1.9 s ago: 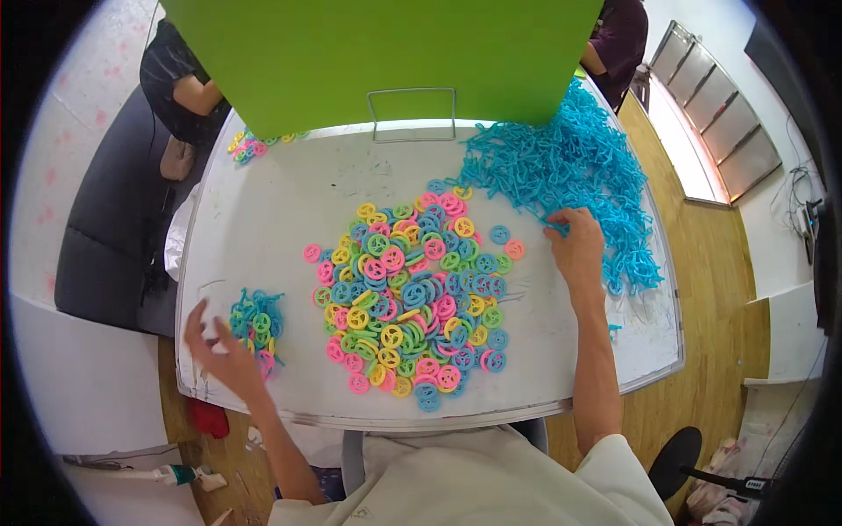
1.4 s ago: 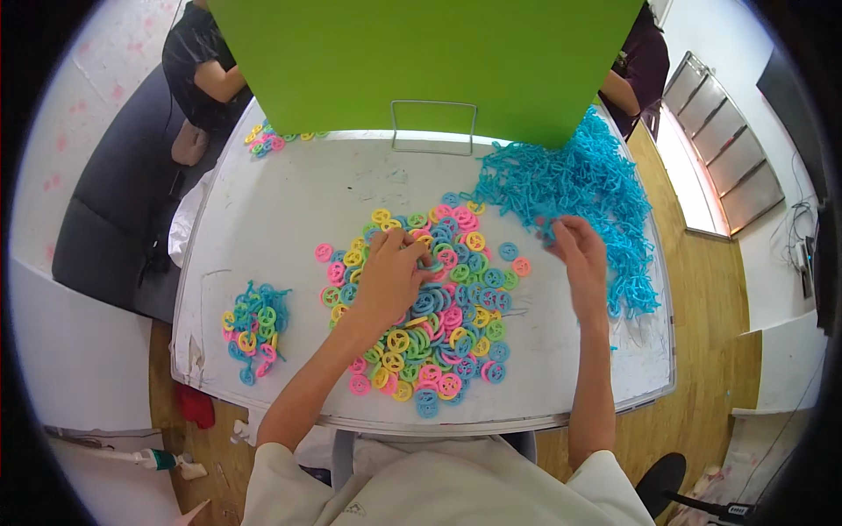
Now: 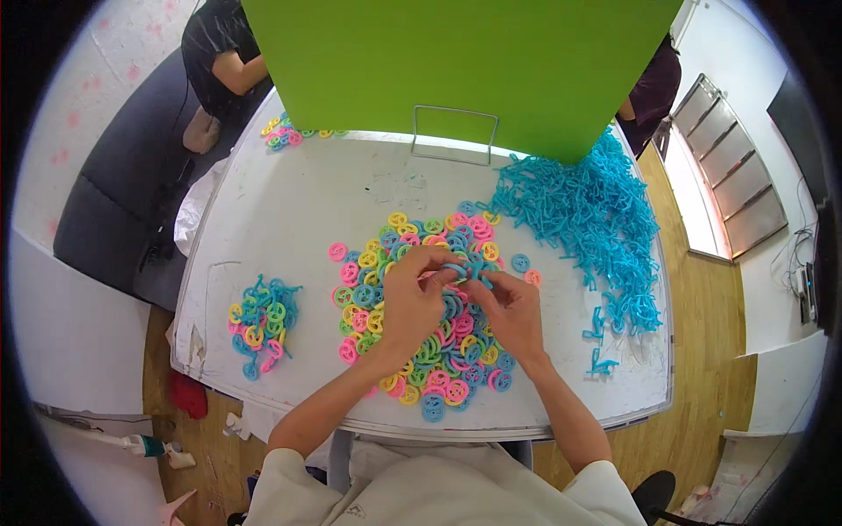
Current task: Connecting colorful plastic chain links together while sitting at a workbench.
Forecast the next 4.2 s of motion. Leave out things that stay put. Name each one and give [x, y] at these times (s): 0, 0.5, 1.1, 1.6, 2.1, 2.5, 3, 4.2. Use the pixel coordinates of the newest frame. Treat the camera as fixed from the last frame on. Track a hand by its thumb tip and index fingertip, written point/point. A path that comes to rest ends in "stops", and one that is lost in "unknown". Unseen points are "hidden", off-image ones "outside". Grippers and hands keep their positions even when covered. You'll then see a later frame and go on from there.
teal plastic connector link: [482, 270] [486, 271] [481, 273] [482, 270] [478, 276] [470, 293] [493, 268] [480, 288]
blue plastic wheel ring: [454, 271] [455, 266] [456, 277] [463, 275] [463, 278] [457, 283] hidden [504, 293]
right hand: [472, 288]/[469, 271] [481, 280]/[479, 265] [472, 284]/[471, 267] [477, 286]/[478, 277] [471, 285]/[476, 280] [474, 294]/[472, 281] [493, 278]/[499, 267] [480, 294]/[483, 290]

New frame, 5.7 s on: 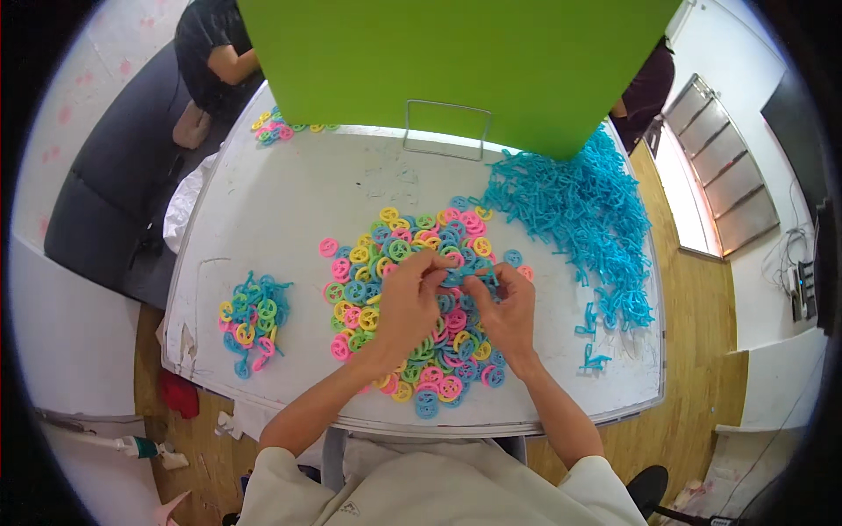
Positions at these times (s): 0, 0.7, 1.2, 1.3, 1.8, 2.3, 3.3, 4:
teal plastic connector link: [480, 274] [254, 286] hidden hidden hidden hidden hidden hidden
blue plastic wheel ring: [453, 277] [235, 295] hidden hidden hidden hidden hidden hidden
teal plastic connector link: hidden [541, 239] [549, 237] [546, 240] [484, 261] [485, 268] [487, 264] [490, 263]
blue plastic wheel ring: hidden hidden hidden [467, 246] [458, 259] [459, 263] [467, 271] [466, 269]
left hand: [438, 272]/[451, 260] [237, 289]/[234, 275] [463, 260]/[465, 241] [468, 255]/[465, 235] [462, 255]/[461, 253] [455, 261]/[458, 256] [446, 267]/[463, 257] [450, 266]/[460, 254]
right hand: [470, 280]/[471, 278] [536, 246]/[543, 233] [560, 238]/[552, 230] [555, 239]/[545, 229] [506, 259]/[494, 248] [476, 281]/[477, 268] [485, 269]/[479, 271] [485, 268]/[484, 267]

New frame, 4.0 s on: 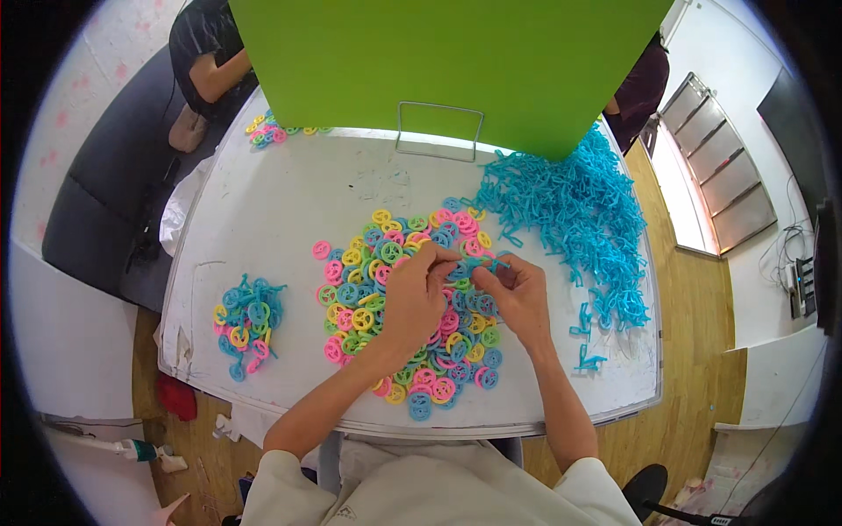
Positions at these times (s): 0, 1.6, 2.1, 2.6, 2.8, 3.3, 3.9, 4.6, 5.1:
teal plastic connector link: [484, 264] [509, 251] [483, 265] [481, 263] [480, 265] [484, 265] [483, 267] [407, 261] [272, 290]
blue plastic wheel ring: hidden [459, 248] [455, 266] [457, 261] [462, 264] [462, 268] [461, 271] [389, 249] hidden
left hand: [443, 267]/[453, 256] [458, 251]/[465, 239] [456, 265]/[454, 263] [457, 263]/[463, 250] [451, 262]/[464, 247] [449, 266]/[463, 251] [452, 268]/[464, 253] [371, 235]/[389, 228] [212, 293]/[210, 275]
right hand: [479, 270]/[478, 269] [501, 256]/[498, 245] [475, 271]/[476, 267] [475, 270]/[477, 253] [477, 275]/[481, 255] [473, 274]/[480, 267] [472, 273]/[482, 268] [505, 265]/[507, 246] [521, 248]/[521, 234]

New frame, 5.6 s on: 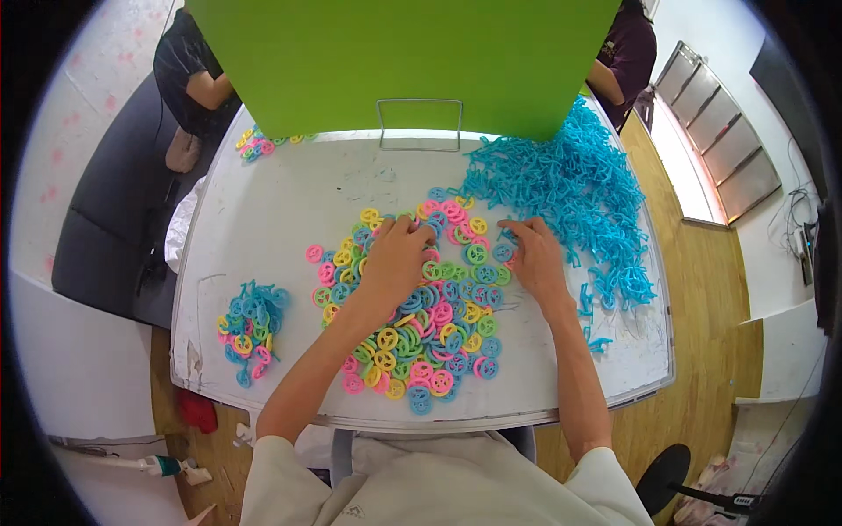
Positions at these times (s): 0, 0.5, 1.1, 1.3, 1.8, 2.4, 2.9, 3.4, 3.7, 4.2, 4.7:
teal plastic connector link: [508, 234] [528, 236] [473, 250] [468, 256] [461, 258] [469, 252] [476, 256] [475, 255] [476, 255] [478, 239] [491, 230]
green plastic wheel ring: hidden hidden [419, 236] [415, 236] [432, 258] [444, 257] [449, 263] [448, 259] [448, 259] [460, 251] hidden
left hand: [426, 254]/[431, 239] [441, 257]/[437, 241] [420, 243]/[424, 226] [414, 240]/[421, 222] [438, 254]/[438, 255] [440, 258]/[442, 255] [431, 260]/[447, 250] [431, 255]/[439, 251] [432, 256]/[439, 255] [443, 259]/[453, 245] [442, 277]/[454, 257]
right hand: [523, 244]/[508, 223] [521, 236]/[526, 223] [472, 260]/[472, 230] [467, 267]/[464, 240] [464, 268]/[459, 248] [463, 259]/[457, 252] [467, 263]/[462, 266] [462, 258]/[462, 268] [464, 259]/[461, 264] [481, 241]/[475, 228] [493, 239]/[485, 225]

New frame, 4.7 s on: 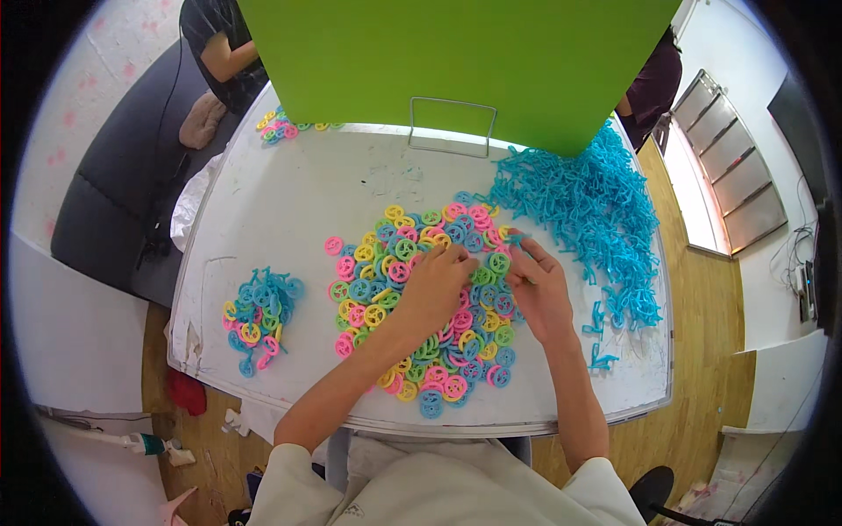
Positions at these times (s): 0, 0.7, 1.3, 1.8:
teal plastic connector link: [516, 241] [496, 260] stops
left hand: [459, 282]/[473, 263] [470, 257]/[473, 256] [460, 266]/[470, 254] [463, 258]/[472, 239]
right hand: [517, 249]/[509, 235] [486, 270]/[482, 256] [482, 272]/[480, 256] [489, 269]/[491, 253]

